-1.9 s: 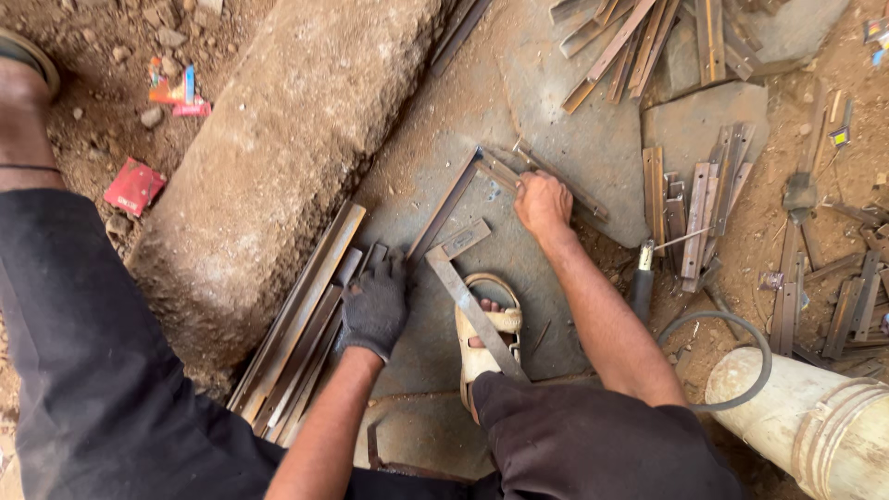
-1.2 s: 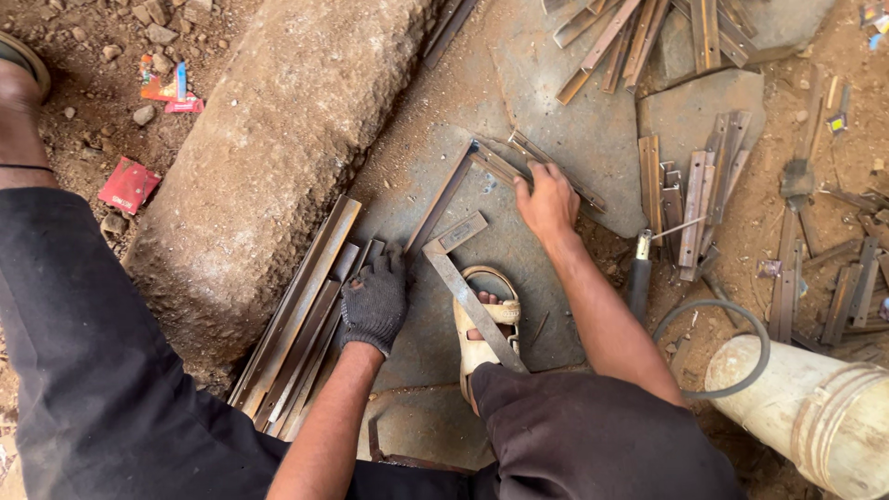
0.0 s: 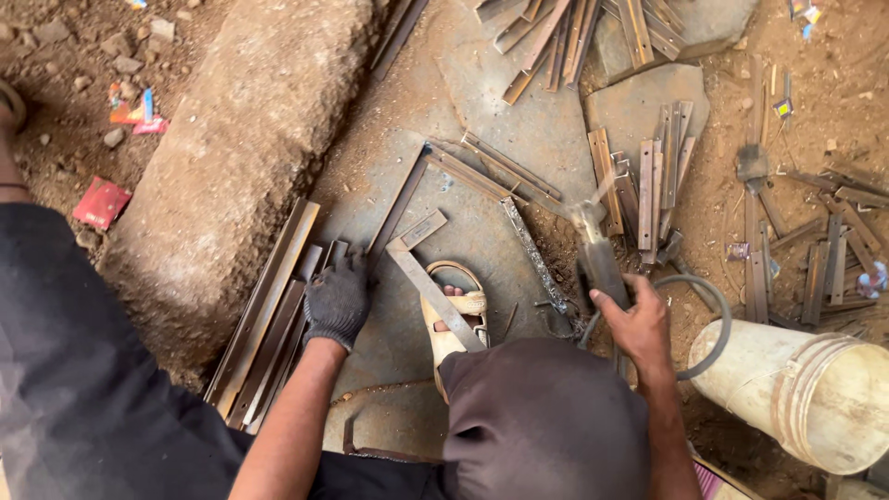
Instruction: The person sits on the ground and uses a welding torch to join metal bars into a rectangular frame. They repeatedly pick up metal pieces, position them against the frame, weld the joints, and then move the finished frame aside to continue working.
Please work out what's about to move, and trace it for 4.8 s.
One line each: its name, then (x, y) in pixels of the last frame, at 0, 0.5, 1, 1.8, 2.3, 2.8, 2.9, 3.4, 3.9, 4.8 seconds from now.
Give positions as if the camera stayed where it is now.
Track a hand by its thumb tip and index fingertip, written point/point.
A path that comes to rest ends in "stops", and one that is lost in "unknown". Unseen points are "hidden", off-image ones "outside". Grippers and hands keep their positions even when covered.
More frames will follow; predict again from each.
welding electrode holder: (599, 261) (489, 210) (476, 208) (476, 205) (478, 210) (479, 201) (479, 202) (478, 206) (482, 201) (486, 197)
right hand: (597, 297)/(621, 281) (506, 230)/(500, 222) (491, 222)/(486, 217) (494, 221)/(489, 217) (492, 220)/(489, 214) (495, 218)/(491, 218) (495, 219)/(491, 217) (494, 220)/(490, 216) (497, 216)/(493, 213) (501, 215)/(494, 212)

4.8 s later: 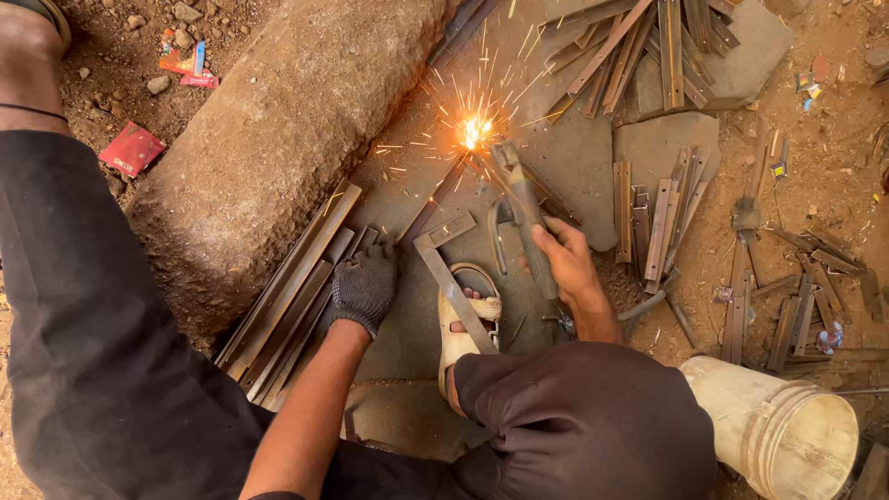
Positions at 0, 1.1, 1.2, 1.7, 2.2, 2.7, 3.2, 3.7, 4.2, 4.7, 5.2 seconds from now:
welding electrode holder: (526, 208) (529, 210) (526, 210) (524, 213) (523, 213) (604, 190) (590, 222) stops
steel try square: (449, 285) (449, 285) (449, 285) (449, 285) (449, 285) (449, 285) (449, 285) (448, 290) (471, 242) (439, 245) (427, 240)
long angle iron bar: (432, 199) (433, 199) (430, 199) (432, 198) (432, 199) (435, 196) (435, 195) (424, 215) (420, 207) stops
left hand: (386, 262)/(386, 239) (386, 263)/(386, 240) (385, 264)/(383, 244) (388, 259)/(384, 241) (395, 267)/(385, 238) (389, 262)/(387, 242) (400, 268)/(385, 240) (394, 279)/(369, 262) (382, 258)/(365, 241) (375, 244)/(363, 234) (375, 266)/(363, 262)
right hand: (536, 228)/(526, 225) (536, 231)/(527, 225) (537, 231)/(528, 228) (533, 231)/(525, 227) (534, 230)/(525, 226) (604, 218)/(628, 200) (532, 246)/(534, 244) (442, 295)/(449, 286) (473, 212)/(474, 217) (447, 238)/(446, 245) (445, 215)/(445, 224)

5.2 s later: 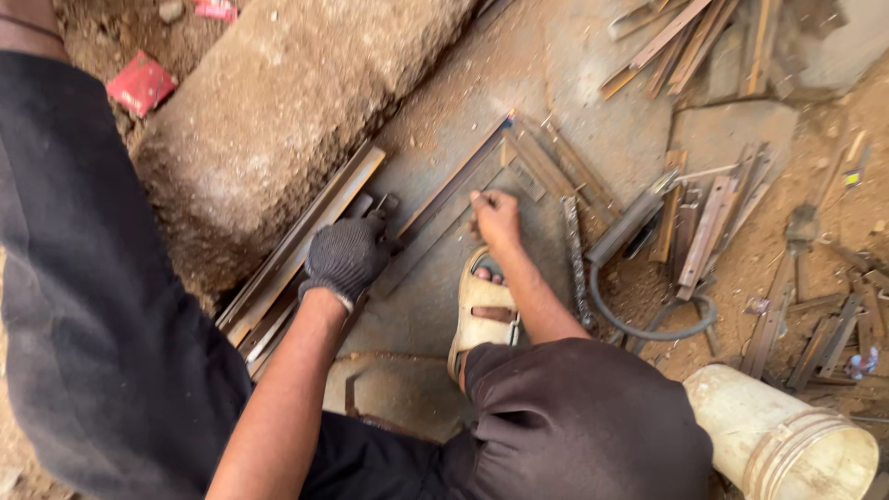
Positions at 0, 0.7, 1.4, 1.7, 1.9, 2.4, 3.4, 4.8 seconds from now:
short angle iron bar with holes: (543, 160) (543, 160) (537, 166) (526, 157) (524, 150) (536, 154) stops
left hand: (396, 244)/(383, 236) (375, 297)/(376, 261) (381, 277)/(366, 246) (369, 252)/(368, 239) (368, 255)/(367, 238) (372, 260)/(371, 245) (374, 260)/(375, 231) (410, 267)/(396, 257)
right hand: (474, 195)/(473, 204) (485, 202)/(486, 214) (515, 198)/(531, 189) (506, 191)/(520, 181) (507, 183)/(516, 181) (509, 181)/(518, 179) (512, 186)/(550, 160) (514, 185)/(534, 168)

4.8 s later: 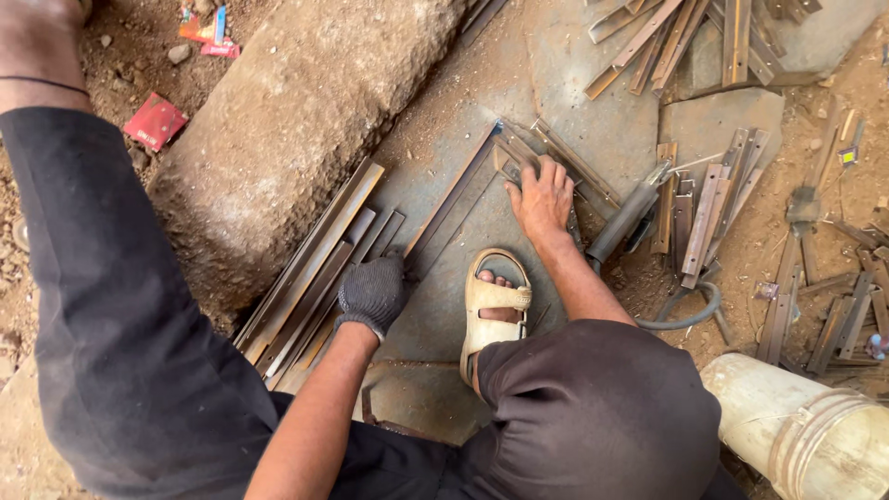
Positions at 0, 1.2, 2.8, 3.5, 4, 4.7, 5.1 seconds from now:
welding electrode holder: (628, 215) (628, 215) (628, 215) (634, 212) (628, 216) (629, 217) (577, 218)
steel try square: (456, 211) (456, 211) (456, 211) (456, 211) (452, 223) (442, 259) (442, 259)
short angle iron bar with holes: (525, 154) (523, 159) (539, 166) stops
right hand: (507, 185)/(526, 167) (506, 186)/(533, 151) (715, 470)/(708, 422) (615, 222)/(640, 227) (474, 200)/(489, 187) (627, 203)/(638, 222) (580, 247)/(598, 217)

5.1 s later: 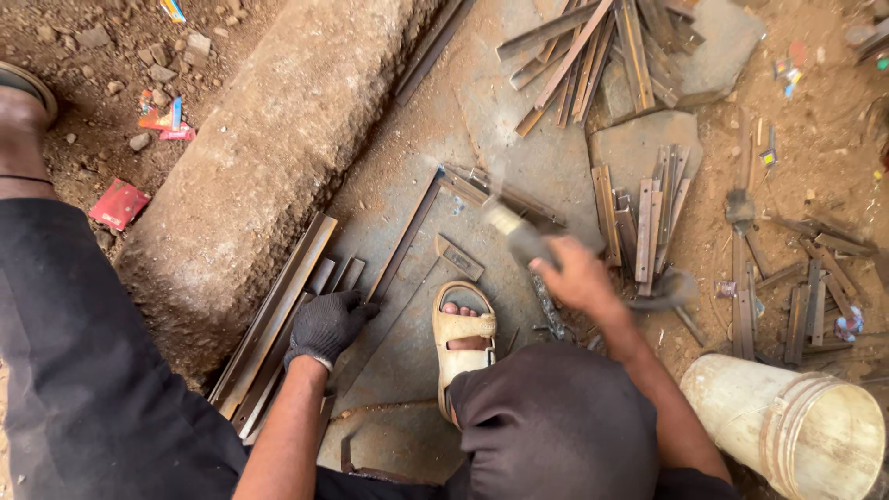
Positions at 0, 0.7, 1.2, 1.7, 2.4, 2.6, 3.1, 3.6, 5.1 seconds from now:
welding electrode holder: (522, 237) (483, 248) (486, 250) (484, 247) (488, 247) (501, 243) (607, 313) (585, 313) (590, 325)
long angle iron bar: (406, 237) (403, 245) (402, 250) (401, 248) (400, 249) (404, 241) (400, 236) (398, 234) (515, 83)
short angle iron bar with holes: (471, 190) (471, 190) (471, 190) (471, 190) (471, 190) (471, 190) (471, 190) (471, 190) (607, 53)
left hand: (376, 309)/(362, 308) (379, 312)/(365, 311) (379, 313)/(362, 316) (378, 312)/(364, 308) (378, 313)/(365, 309) (381, 306)/(366, 299) (379, 307)/(359, 305) (372, 304)/(361, 293) (508, 148)/(496, 155)
right hand: (532, 264)/(546, 235) (488, 267)/(502, 244) (490, 265)/(503, 240) (489, 262)/(499, 243) (487, 259)/(498, 241) (503, 260)/(517, 239) (600, 328)/(624, 322) (579, 315)/(590, 312) (413, 281)/(430, 287)

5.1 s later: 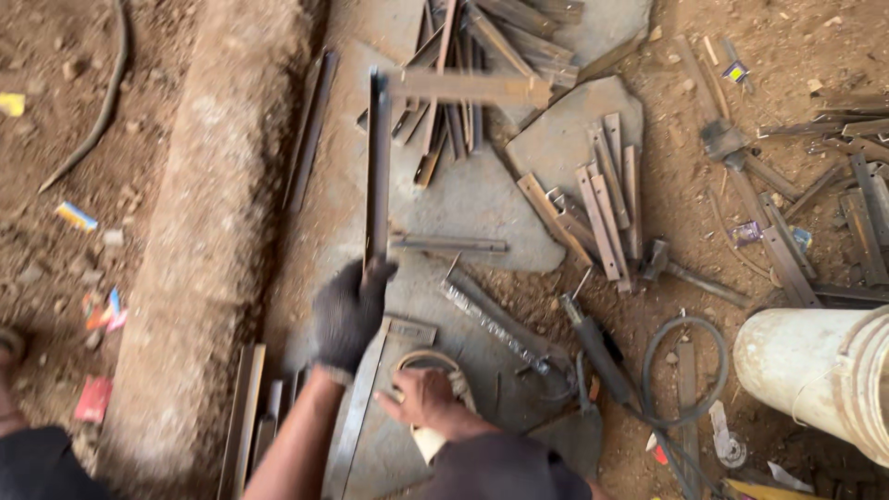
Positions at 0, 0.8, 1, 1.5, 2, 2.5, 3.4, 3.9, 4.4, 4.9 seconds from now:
steel try square: (361, 389) (361, 389) (361, 389) (361, 389) (361, 389) (361, 389) (361, 389) (402, 374) (378, 405) (378, 405)
long angle iron bar: (376, 174) (391, 70) (407, 116) stops
short angle iron bar with holes: (597, 222) (597, 222) (597, 222) (597, 222) (601, 228) (602, 232) (406, 297) (410, 292) (395, 275) (395, 275)
left hand: (382, 262)/(384, 263) (399, 94)/(379, 88) (353, 207)/(342, 210) (244, 397)/(240, 388) (263, 410)/(263, 408) (269, 413)/(281, 419) (369, 288)/(383, 281) (375, 305)/(387, 309) (230, 409)/(240, 411) outside
right hand: (379, 396)/(403, 390) (378, 403)/(406, 402) (373, 405)/(398, 402) (644, 286)/(637, 279) (617, 261)/(623, 258) (623, 249)/(622, 245) (465, 294)/(468, 288) (468, 288)/(468, 279) (405, 317)/(403, 299) (304, 427)/(280, 426)

